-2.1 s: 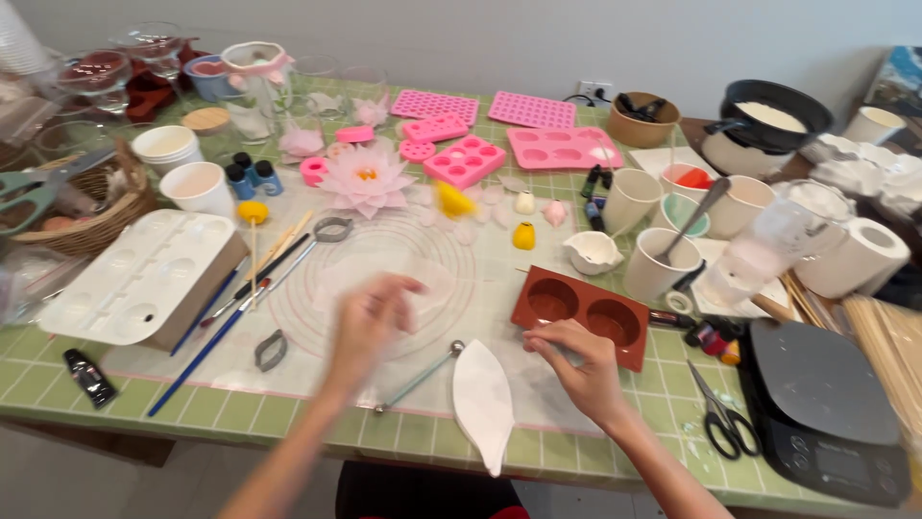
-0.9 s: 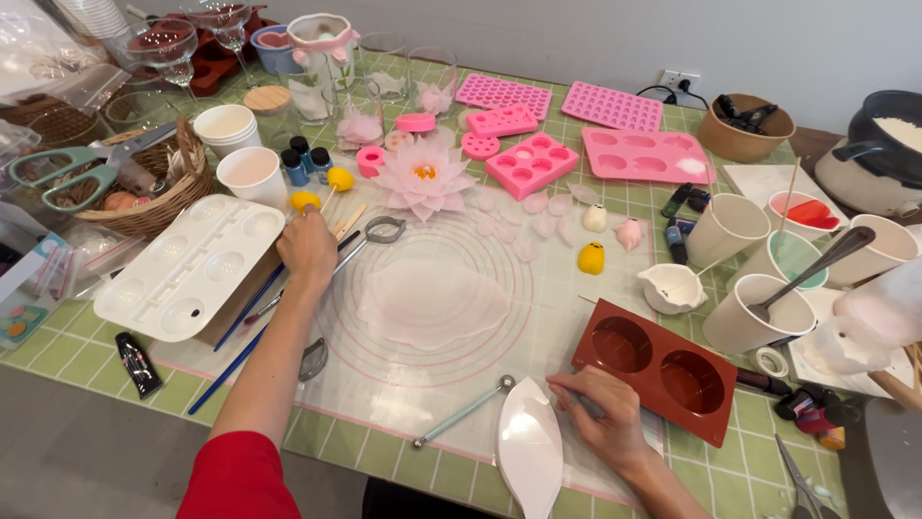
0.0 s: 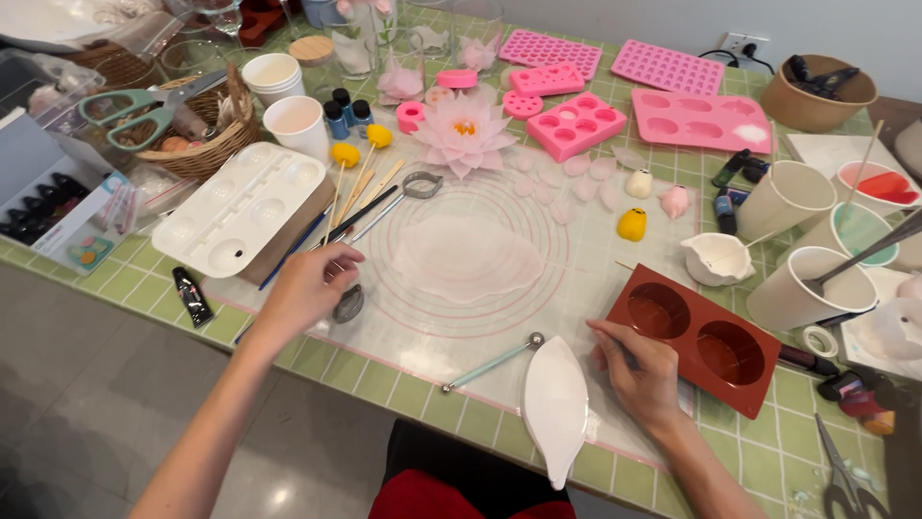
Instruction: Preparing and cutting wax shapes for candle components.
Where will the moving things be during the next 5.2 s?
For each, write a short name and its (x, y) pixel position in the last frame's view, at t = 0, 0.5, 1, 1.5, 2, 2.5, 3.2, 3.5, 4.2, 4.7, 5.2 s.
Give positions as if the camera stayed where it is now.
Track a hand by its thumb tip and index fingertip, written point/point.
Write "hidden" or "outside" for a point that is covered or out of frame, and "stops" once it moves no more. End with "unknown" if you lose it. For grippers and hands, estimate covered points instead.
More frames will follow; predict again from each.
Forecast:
narrow petal-shaped metal cutter: (349, 303) (349, 303) (349, 303) (350, 294) (383, 229) (404, 231) (620, 350) (671, 402) (767, 480) (770, 476) (776, 474)
left hand: (353, 272)/(358, 260) (424, 196)/(420, 164) (344, 179)/(344, 164) (360, 318)/(346, 287) (369, 234)/(386, 215) (390, 238)/(400, 220) (626, 385)/(615, 346) (683, 435)/(672, 400) (777, 511)/(786, 480) (765, 484)/(800, 456) (768, 492)/(783, 449)
right hand: (601, 337)/(593, 321) (602, 339)/(593, 319) (601, 343)/(587, 319) (592, 347)/(589, 314) (592, 344)/(588, 312) (589, 340)/(586, 311) (638, 385)/(627, 374) (688, 435)/(682, 424) (802, 493)/(784, 518) (879, 505)/(886, 469) outside/(801, 498)

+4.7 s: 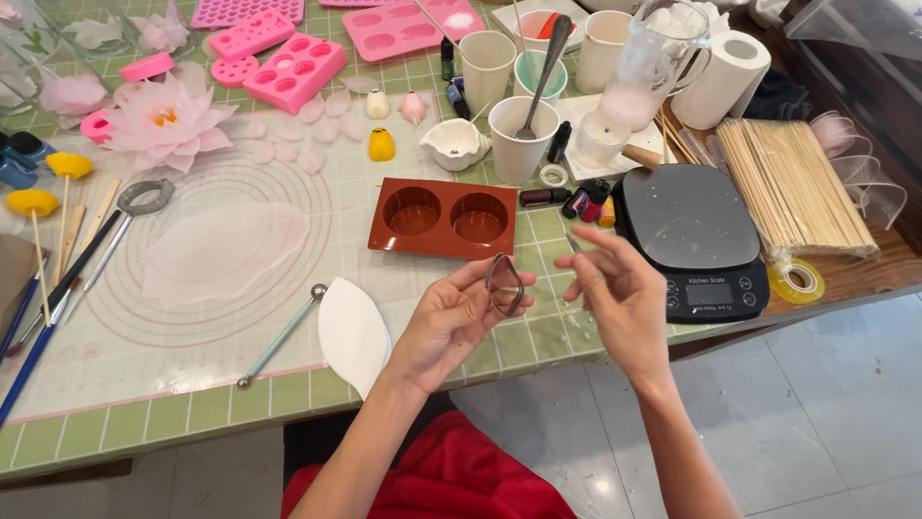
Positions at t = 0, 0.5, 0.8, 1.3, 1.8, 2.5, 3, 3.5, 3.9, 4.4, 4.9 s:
narrow petal-shaped metal cutter: (504, 285) (505, 281) (504, 286) (508, 294) (511, 291) (506, 287) (388, 258) (435, 289) (439, 305) (441, 302) (437, 285)
left hand: (484, 293)/(510, 257) (494, 298)/(501, 259) (492, 303)/(503, 268) (499, 313)/(510, 275) (502, 314)/(507, 278) (489, 304)/(498, 270) (358, 281)/(389, 241) (416, 301)/(428, 256) (418, 322)/(426, 282) (430, 318)/(430, 291) (431, 303)/(427, 273)
right hand: (576, 263)/(573, 234) (506, 311)/(502, 288) (504, 322)/(501, 298) (503, 328)/(511, 305) (512, 321)/(521, 306) (511, 306)/(510, 297) (580, 275)/(583, 255) (489, 303)/(484, 279) (436, 346)/(426, 316) (447, 334)/(442, 315) (447, 308)/(449, 293)

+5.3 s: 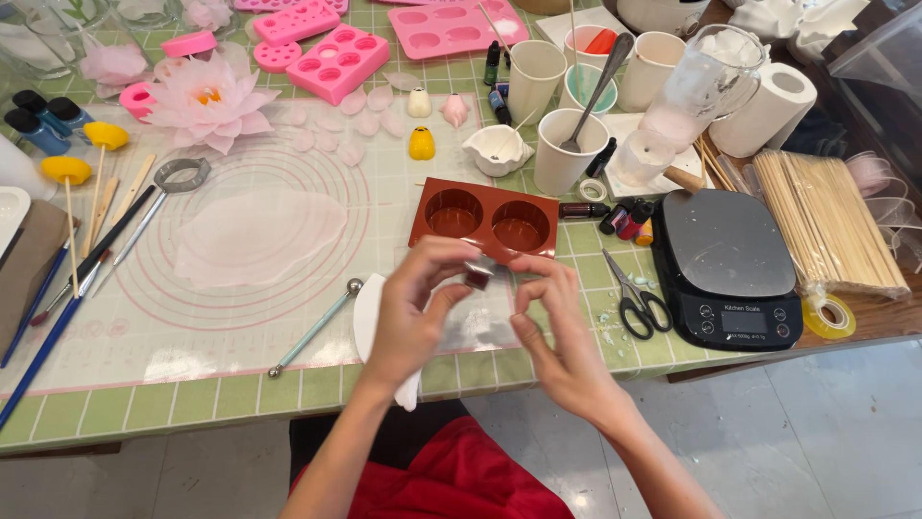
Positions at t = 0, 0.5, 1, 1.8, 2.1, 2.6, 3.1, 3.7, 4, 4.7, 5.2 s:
narrow petal-shaped metal cutter: (478, 272) (448, 271) (471, 271) (222, 228) (153, 207) (180, 204) (246, 218) (310, 201) (313, 201) (319, 206) (321, 209)
left hand: (467, 293)/(478, 262) (423, 281)/(456, 246) (462, 290)/(468, 246) (221, 250)/(210, 217) (157, 215)/(143, 194) (194, 212)/(181, 195) (255, 226)/(248, 208) (321, 214)/(315, 199) (324, 216)/(318, 199) stops
right hand: (510, 321)/(521, 308) (621, 283)/(621, 255) (616, 279)/(618, 273) (449, 273)/(431, 240) (366, 234)/(357, 215) (371, 245)/(363, 236) (376, 245)/(368, 244) (374, 246)/(368, 242) (374, 249)/(367, 243) (374, 246)/(368, 242) (357, 274)/(346, 232)

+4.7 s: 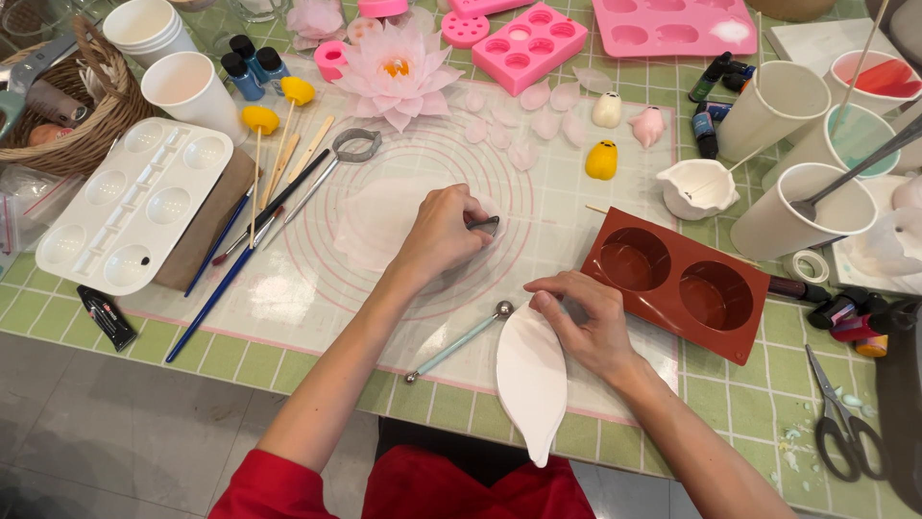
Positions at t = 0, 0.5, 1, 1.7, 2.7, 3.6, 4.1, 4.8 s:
narrow petal-shaped metal cutter: (481, 225) (481, 227) (480, 225) (478, 182) (463, 197) (463, 202) (462, 202) (432, 173)
left hand: (485, 240)/(480, 222) (484, 241)/(479, 221) (485, 240)/(485, 220) (484, 196)/(479, 175) (468, 211)/(467, 192) (468, 216)/(467, 197) (468, 215)/(465, 197) (437, 185)/(435, 163)
right hand: (538, 296)/(532, 289) (513, 321)/(511, 269) (506, 330)/(507, 276) stops

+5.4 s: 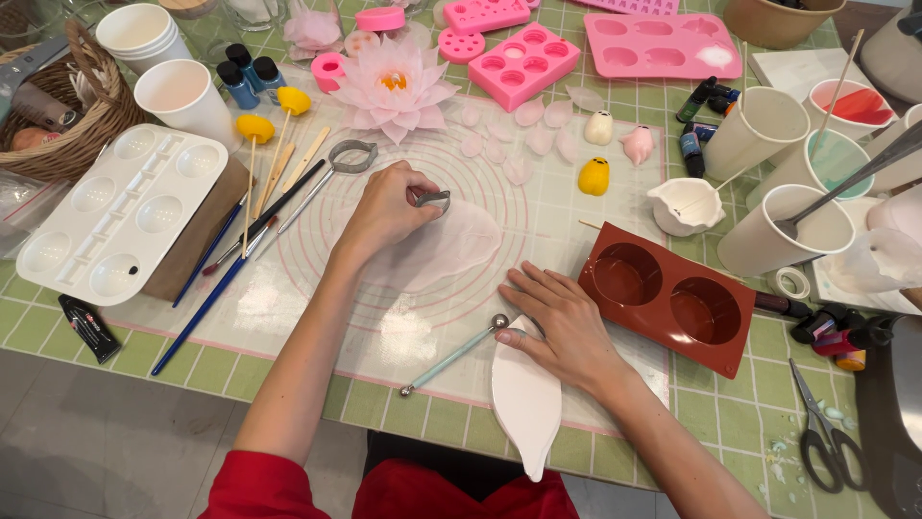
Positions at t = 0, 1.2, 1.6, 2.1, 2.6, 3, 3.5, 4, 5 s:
narrow petal-shaped metal cutter: (431, 199) (435, 200) (412, 140) (399, 191) (404, 194) (405, 194) (402, 184) (361, 193) (364, 205)
left hand: (437, 215)/(437, 192) (437, 212)/(435, 191) (418, 150)/(413, 123) (407, 206)/(404, 184) (410, 207)/(406, 189) (409, 207)/(404, 190) (407, 198)/(404, 181) (371, 207)/(364, 186) (372, 216)/(367, 200)

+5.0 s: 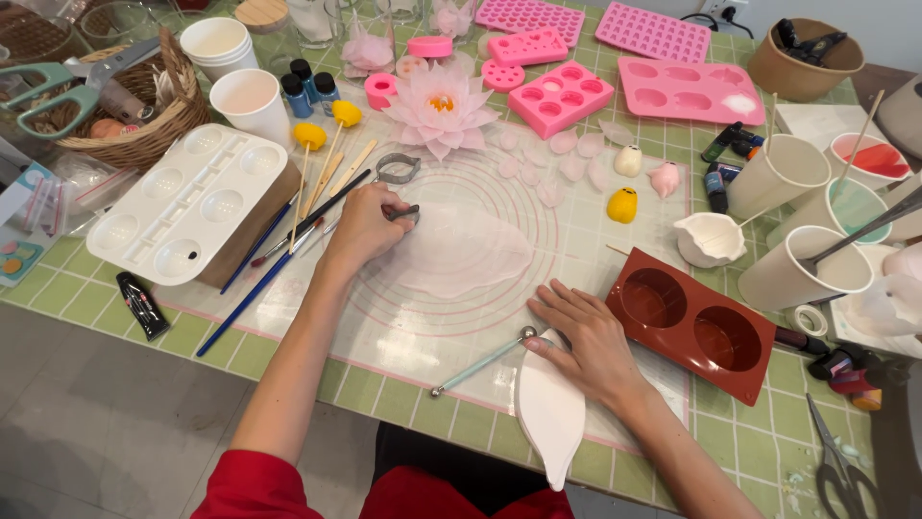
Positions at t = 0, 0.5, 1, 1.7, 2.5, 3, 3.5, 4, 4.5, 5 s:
narrow petal-shaped metal cutter: (402, 213) (399, 207) (390, 228) (396, 241) (383, 204) (432, 235) (434, 238) (434, 238) (438, 206) (462, 248)
left hand: (408, 224)/(405, 209) (407, 220)/(404, 201) (398, 243)/(396, 220) (401, 257)/(401, 237) (395, 220)/(391, 199) (441, 250)/(438, 229) (440, 252)/(439, 234) (440, 254)/(437, 237) (445, 216)/(440, 193) (469, 264)/(470, 244)

